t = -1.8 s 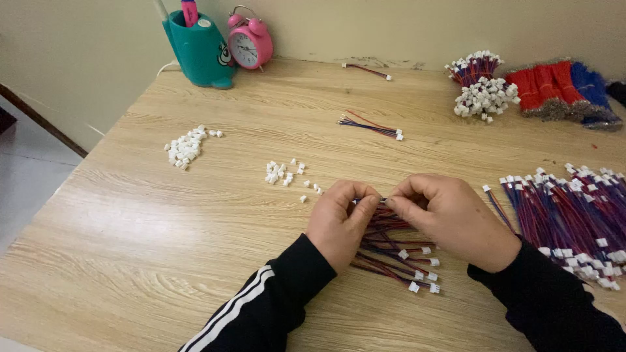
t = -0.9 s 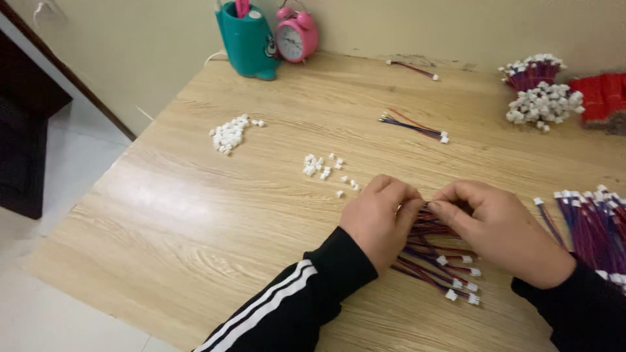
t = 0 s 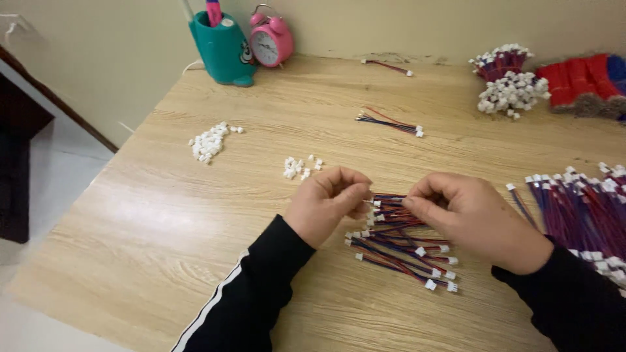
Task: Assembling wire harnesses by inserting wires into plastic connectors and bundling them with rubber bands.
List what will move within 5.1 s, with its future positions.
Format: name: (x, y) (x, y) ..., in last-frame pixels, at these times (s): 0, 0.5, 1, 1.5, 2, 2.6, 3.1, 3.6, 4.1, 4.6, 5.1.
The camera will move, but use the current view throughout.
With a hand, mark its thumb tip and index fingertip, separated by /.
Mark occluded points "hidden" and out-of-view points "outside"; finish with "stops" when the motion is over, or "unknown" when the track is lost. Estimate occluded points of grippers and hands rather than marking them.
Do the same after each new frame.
red, blue and black wire harness: (401, 201) (400, 203) (398, 207) (399, 209) (402, 213) (402, 214) (401, 215) (401, 215) (400, 215) (400, 213) (400, 209)
small white plastic connector: (369, 200) (378, 202) (387, 203) (390, 206) (393, 209) (393, 211) (392, 212) (393, 212) (394, 214) (393, 211) (393, 208)
left hand: (365, 187)/(365, 186) (375, 195)/(381, 188) (382, 206)/(385, 195) (385, 207)/(388, 191) (388, 215)/(388, 193) (387, 213)/(389, 194) (386, 213)/(389, 195) (387, 214)/(388, 197) (388, 215)/(389, 200) (387, 211)/(386, 195) (388, 206)/(390, 193)
right hand: (408, 204)/(410, 211) (407, 206)/(411, 212) (404, 210)/(410, 217) (405, 211)/(411, 217) (408, 214)/(417, 218) (406, 216)/(414, 223) (410, 218)/(415, 225) (412, 217)/(417, 224) (408, 215)/(412, 221) (407, 215)/(413, 223) (406, 212)/(409, 220)

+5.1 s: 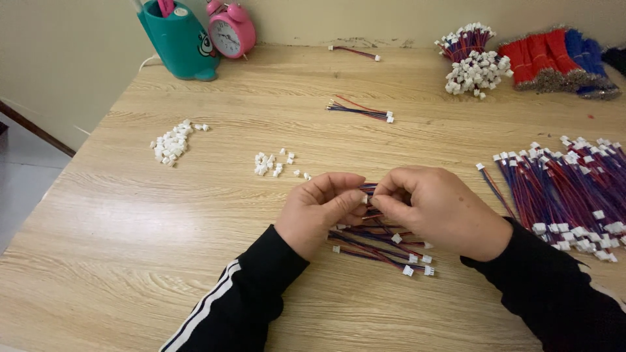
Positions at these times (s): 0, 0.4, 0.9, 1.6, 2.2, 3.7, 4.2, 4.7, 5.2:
red, blue and black wire harness: (372, 199) (370, 198) (369, 195) (367, 190) (368, 190) (368, 194) (383, 183) stops
red, blue and black wire harness: (361, 112) (361, 112) (361, 112) (361, 112) (361, 112) (361, 112) (361, 112) (360, 114) (388, 133)
small white plastic connector: (365, 198) (363, 197) (362, 194) (356, 190) (357, 190) (362, 194) hidden hidden hidden
left hand: (359, 197)/(362, 183) (358, 199)/(357, 180) (357, 193)/(356, 174) (349, 188)/(349, 173) (351, 192)/(349, 175) (356, 194)/(354, 175) (359, 192)/(357, 176) (352, 190)/(354, 179) (341, 167)/(341, 144)
right hand: (377, 202)/(381, 209) (375, 200)/(386, 212) (373, 196)/(375, 204) (376, 198)/(379, 202) (380, 192)/(384, 200) (373, 193)/(380, 202) (407, 122)/(410, 120) (391, 120)/(396, 122) (416, 144)/(415, 124)

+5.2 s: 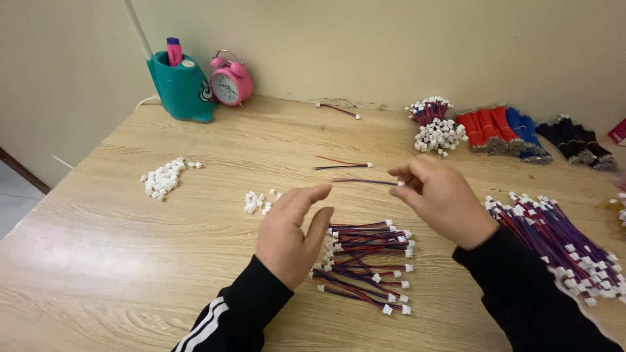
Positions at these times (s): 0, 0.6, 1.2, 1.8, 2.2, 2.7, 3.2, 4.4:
red, blue and black wire harness: (368, 181) (366, 216) (338, 220) (340, 217) (333, 209) (334, 211) (333, 211) (340, 213)
left hand: (328, 208)/(330, 189) (344, 223)/(347, 227) (331, 221)/(333, 226) (337, 220)/(335, 216) (330, 212)/(332, 212) (325, 209)/(328, 209) stops
right hand: (392, 191)/(391, 175) (381, 223)/(372, 202) (343, 223)/(345, 223) (344, 212)/(342, 225) (343, 211)/(339, 222) (342, 209)/(337, 216) (342, 215)/(339, 215) (349, 205)/(346, 208)

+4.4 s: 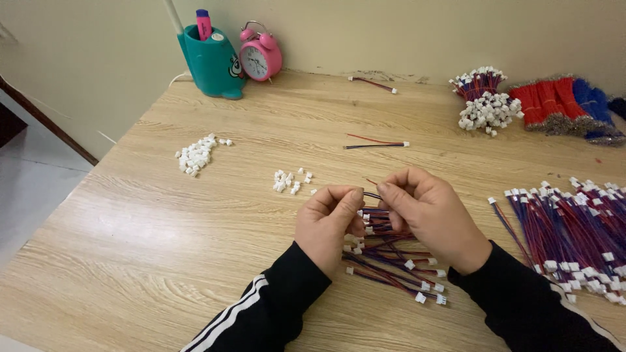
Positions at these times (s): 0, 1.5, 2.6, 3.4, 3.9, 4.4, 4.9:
red, blue and black wire harness: (375, 195) (376, 200) (373, 202) (373, 203) (377, 200) (373, 207) (371, 208)
small white plastic connector: hidden (323, 196) (323, 196) (323, 196) (323, 196) (336, 197) (350, 198)
left hand: (357, 191)/(360, 193) (364, 198)/(369, 202) (362, 197)/(366, 200) (363, 198)/(367, 201) (291, 170)/(290, 165) (329, 199)/(328, 193) (349, 200)/(351, 190)
right hand: (384, 187)/(381, 190) (386, 202)/(383, 204) (382, 202)/(379, 208) (379, 204)/(379, 209) (383, 203)/(388, 215) (380, 209)/(383, 220) (379, 210)/(375, 216)

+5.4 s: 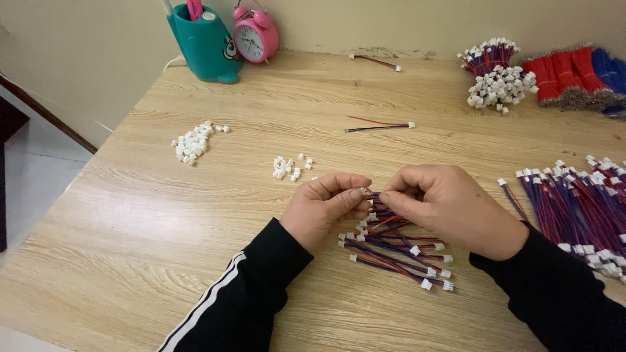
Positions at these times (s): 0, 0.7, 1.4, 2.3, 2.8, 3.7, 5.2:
red, blue and black wire harness: (378, 194) (379, 194) (379, 193) (376, 195) (374, 186) (378, 189) (397, 193)
left hand: (361, 193)/(366, 184) (360, 191)/(358, 179) (364, 195)/(360, 181) (370, 198)/(363, 187) (360, 185)/(356, 176) (362, 192)/(359, 181) (362, 191)/(366, 183)
right hand: (385, 197)/(382, 202) (386, 195)/(384, 202) (387, 197)/(385, 203) (380, 195)/(381, 205) (380, 196)/(376, 200) (385, 192)/(394, 196) (415, 132)/(419, 133)

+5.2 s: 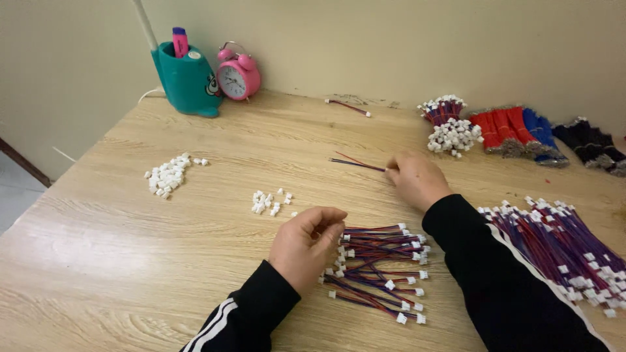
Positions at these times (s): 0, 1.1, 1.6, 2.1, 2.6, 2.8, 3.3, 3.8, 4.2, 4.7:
red, blue and black wire harness: (362, 164) (377, 224) (369, 228) (363, 225) (363, 223) (362, 231) (364, 232) (363, 236) stops
small white plastic connector: hidden hidden hidden hidden hidden (305, 217) (305, 217) (324, 229) (339, 239) (351, 238)
left hand: (342, 226)/(345, 218) (354, 230)/(357, 233) (352, 232)/(351, 238) (350, 228)/(350, 223) (353, 229)/(352, 232) (354, 231)/(353, 241) (283, 201)/(284, 195) (306, 214)/(304, 217) (336, 220)/(339, 220) (346, 228)/(356, 232)
right hand: (386, 171)/(389, 172) (397, 229)/(400, 227) (368, 239)/(371, 223) (373, 227)/(381, 238) (373, 229)/(369, 226) (367, 235)/(369, 242) (369, 232)/(373, 245) (368, 238)/(374, 247) (369, 240)/(367, 246) (368, 241)/(369, 247)

